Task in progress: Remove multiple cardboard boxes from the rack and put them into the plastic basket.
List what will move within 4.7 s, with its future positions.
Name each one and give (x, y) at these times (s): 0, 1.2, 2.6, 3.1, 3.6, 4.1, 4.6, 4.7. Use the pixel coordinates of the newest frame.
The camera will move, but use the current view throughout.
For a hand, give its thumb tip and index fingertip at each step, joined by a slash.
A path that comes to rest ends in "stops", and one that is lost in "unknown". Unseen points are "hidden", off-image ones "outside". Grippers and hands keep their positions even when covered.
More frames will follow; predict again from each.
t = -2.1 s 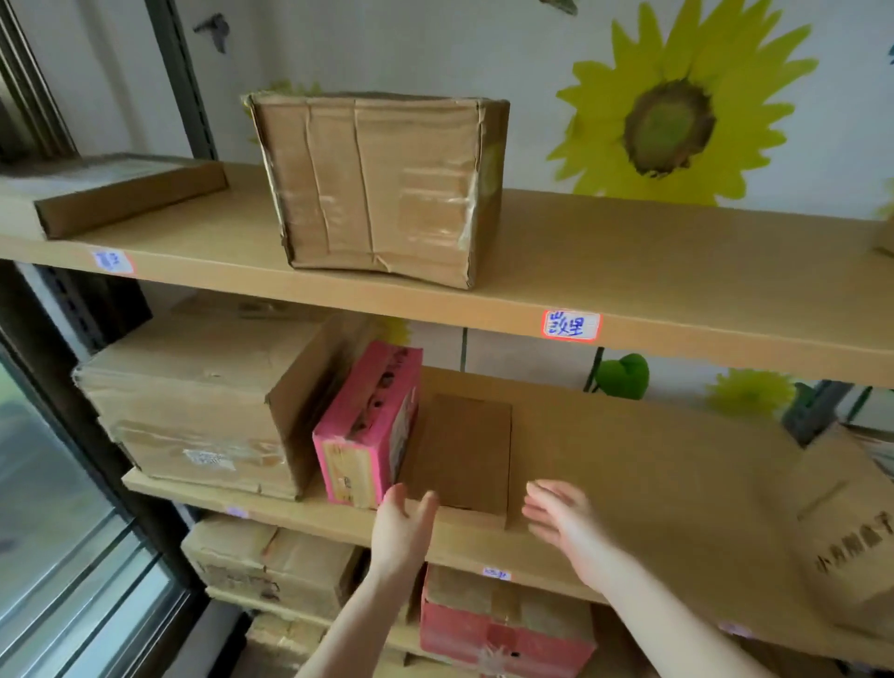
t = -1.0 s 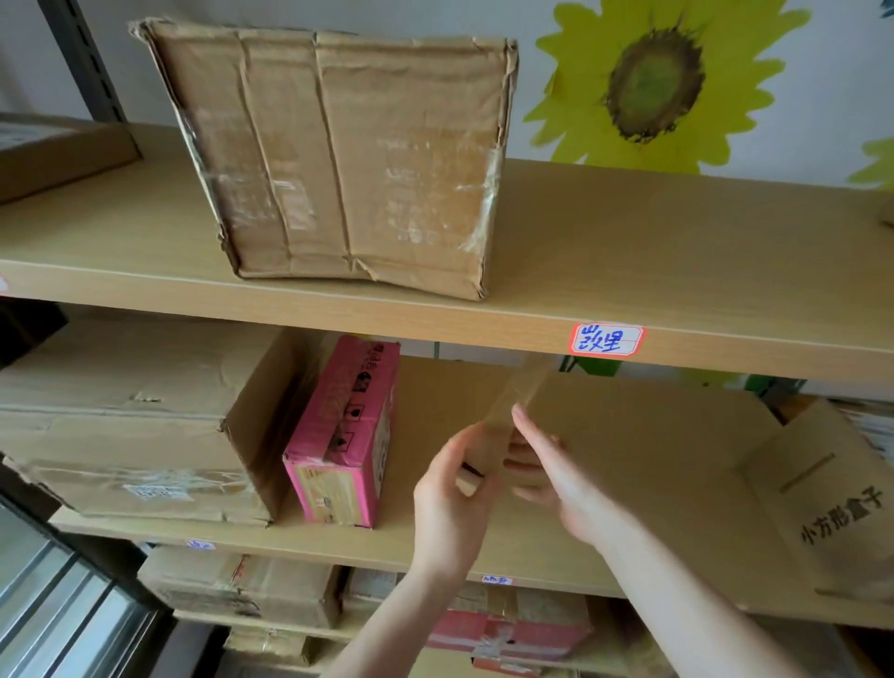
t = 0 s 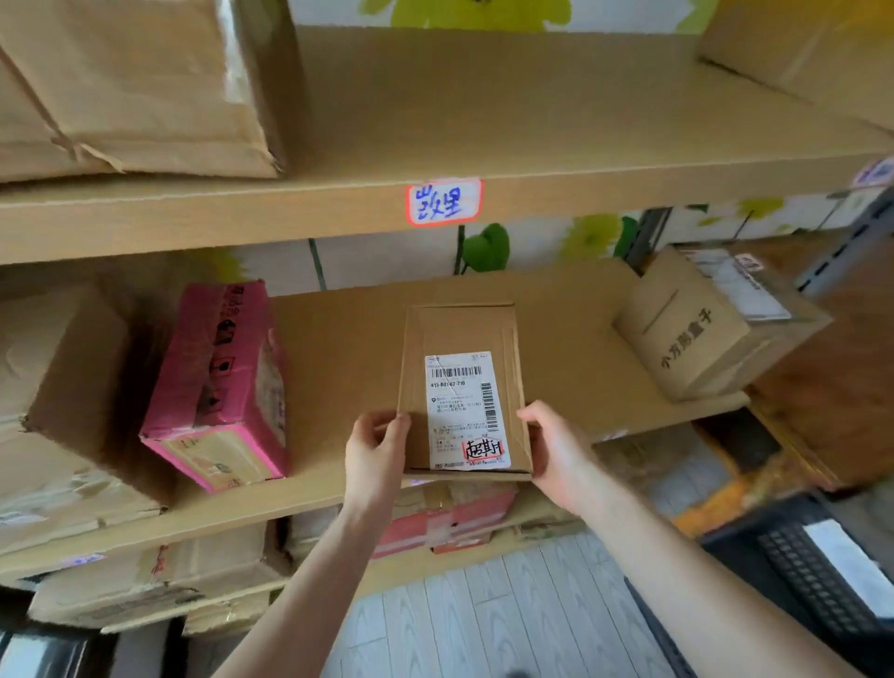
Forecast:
flat brown cardboard box: (464, 391) outside outside outside outside outside outside outside
left hand: (401, 413)/(402, 414) outside outside outside outside outside outside outside
right hand: (513, 417)/(493, 417) outside outside outside outside outside outside outside

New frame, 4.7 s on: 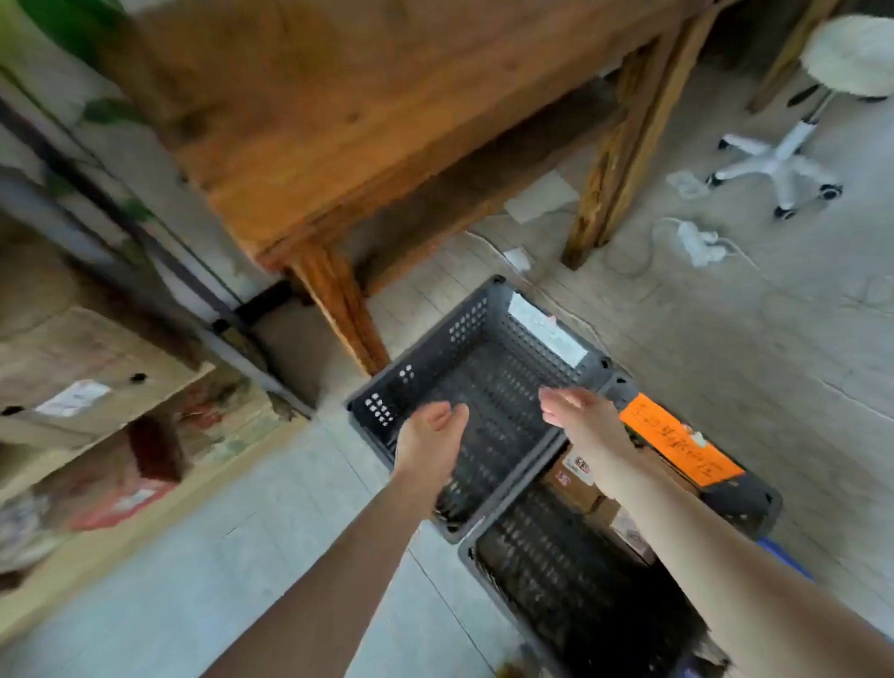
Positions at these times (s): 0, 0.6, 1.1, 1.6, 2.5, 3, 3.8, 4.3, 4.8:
pink cardboard box: hidden hidden hidden hidden hidden hidden outside (595, 559) (537, 537)

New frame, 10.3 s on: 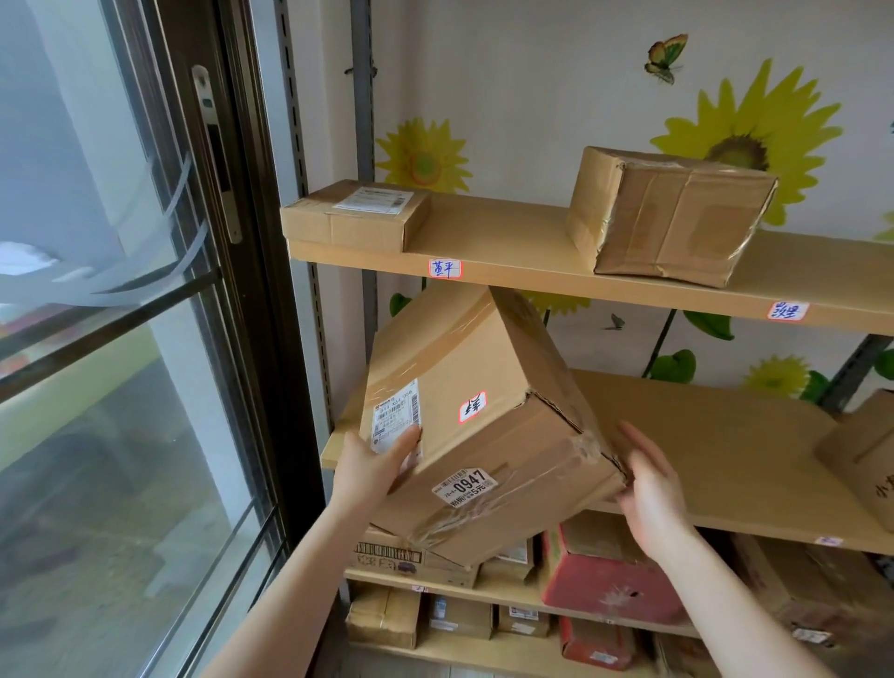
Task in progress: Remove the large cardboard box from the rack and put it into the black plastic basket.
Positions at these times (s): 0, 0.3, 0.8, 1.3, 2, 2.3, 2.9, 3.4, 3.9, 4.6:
large brown box with 0947 sticker: (482, 422) (476, 423) (482, 423) (449, 419) (422, 382) (419, 380) (414, 399) stops
large printed carton with red-patterned tape: (405, 556) (405, 556) (405, 556) (405, 556) (405, 556) (405, 556) (405, 556) (413, 521) (412, 559) (392, 584)
left hand: (419, 427)/(387, 441) (386, 448)/(379, 441) (381, 463)/(387, 442) (341, 451)/(343, 426) (313, 344)/(336, 368) (310, 347)/(324, 377) (347, 523)/(346, 539) (349, 527)/(338, 533) (337, 595)/(320, 601) (340, 618)/(292, 606)
right hand: (628, 450)/(616, 419) (607, 436)/(588, 425) (576, 495)/(552, 487) (522, 512)/(511, 498) (481, 396)/(463, 389) (478, 400)/(464, 391) (474, 541)/(465, 538) (477, 553)/(481, 552) (494, 623)/(502, 627) outside

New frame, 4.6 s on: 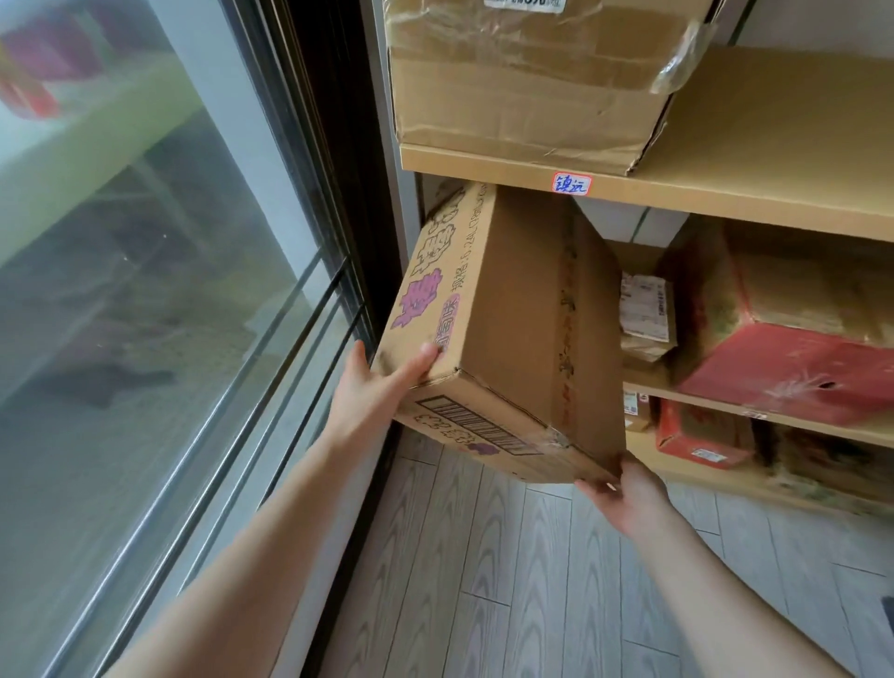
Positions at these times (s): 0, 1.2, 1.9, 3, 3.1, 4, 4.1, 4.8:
large printed carton with red-patterned tape: (503, 335) (557, 361) (582, 356) (492, 448) (485, 458) (636, 550) (707, 581) outside
left hand: (445, 345)/(377, 342) (468, 387)/(473, 437) (477, 443)/(484, 467) (367, 470)/(361, 506) (354, 484)/(350, 526) (550, 525)/(521, 531) (673, 543)/(630, 547) outside
right hand: (606, 463)/(602, 454) (614, 412)/(621, 417) (712, 407)/(691, 398) (603, 509)/(582, 518) (590, 515)/(573, 522) outside outside outside

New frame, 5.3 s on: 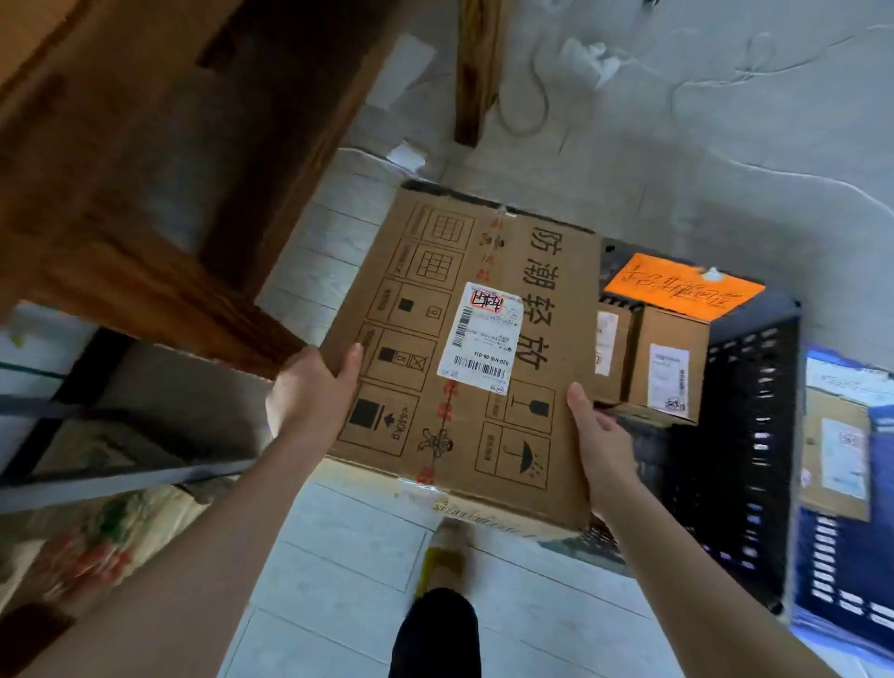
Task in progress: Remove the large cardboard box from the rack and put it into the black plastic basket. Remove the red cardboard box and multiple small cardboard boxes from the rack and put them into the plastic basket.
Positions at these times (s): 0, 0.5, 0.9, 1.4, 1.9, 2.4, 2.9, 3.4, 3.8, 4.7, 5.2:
large printed carton with red-patterned tape: (465, 356) (462, 334) (460, 341) (436, 370) stops
left hand: (355, 340)/(326, 360) (381, 312)/(356, 321) (398, 346)/(395, 339) (254, 529)/(279, 540) unknown
right hand: (571, 385)/(559, 412) (533, 355)/(542, 361) (525, 371)/(527, 365) (349, 491)/(366, 448) unknown

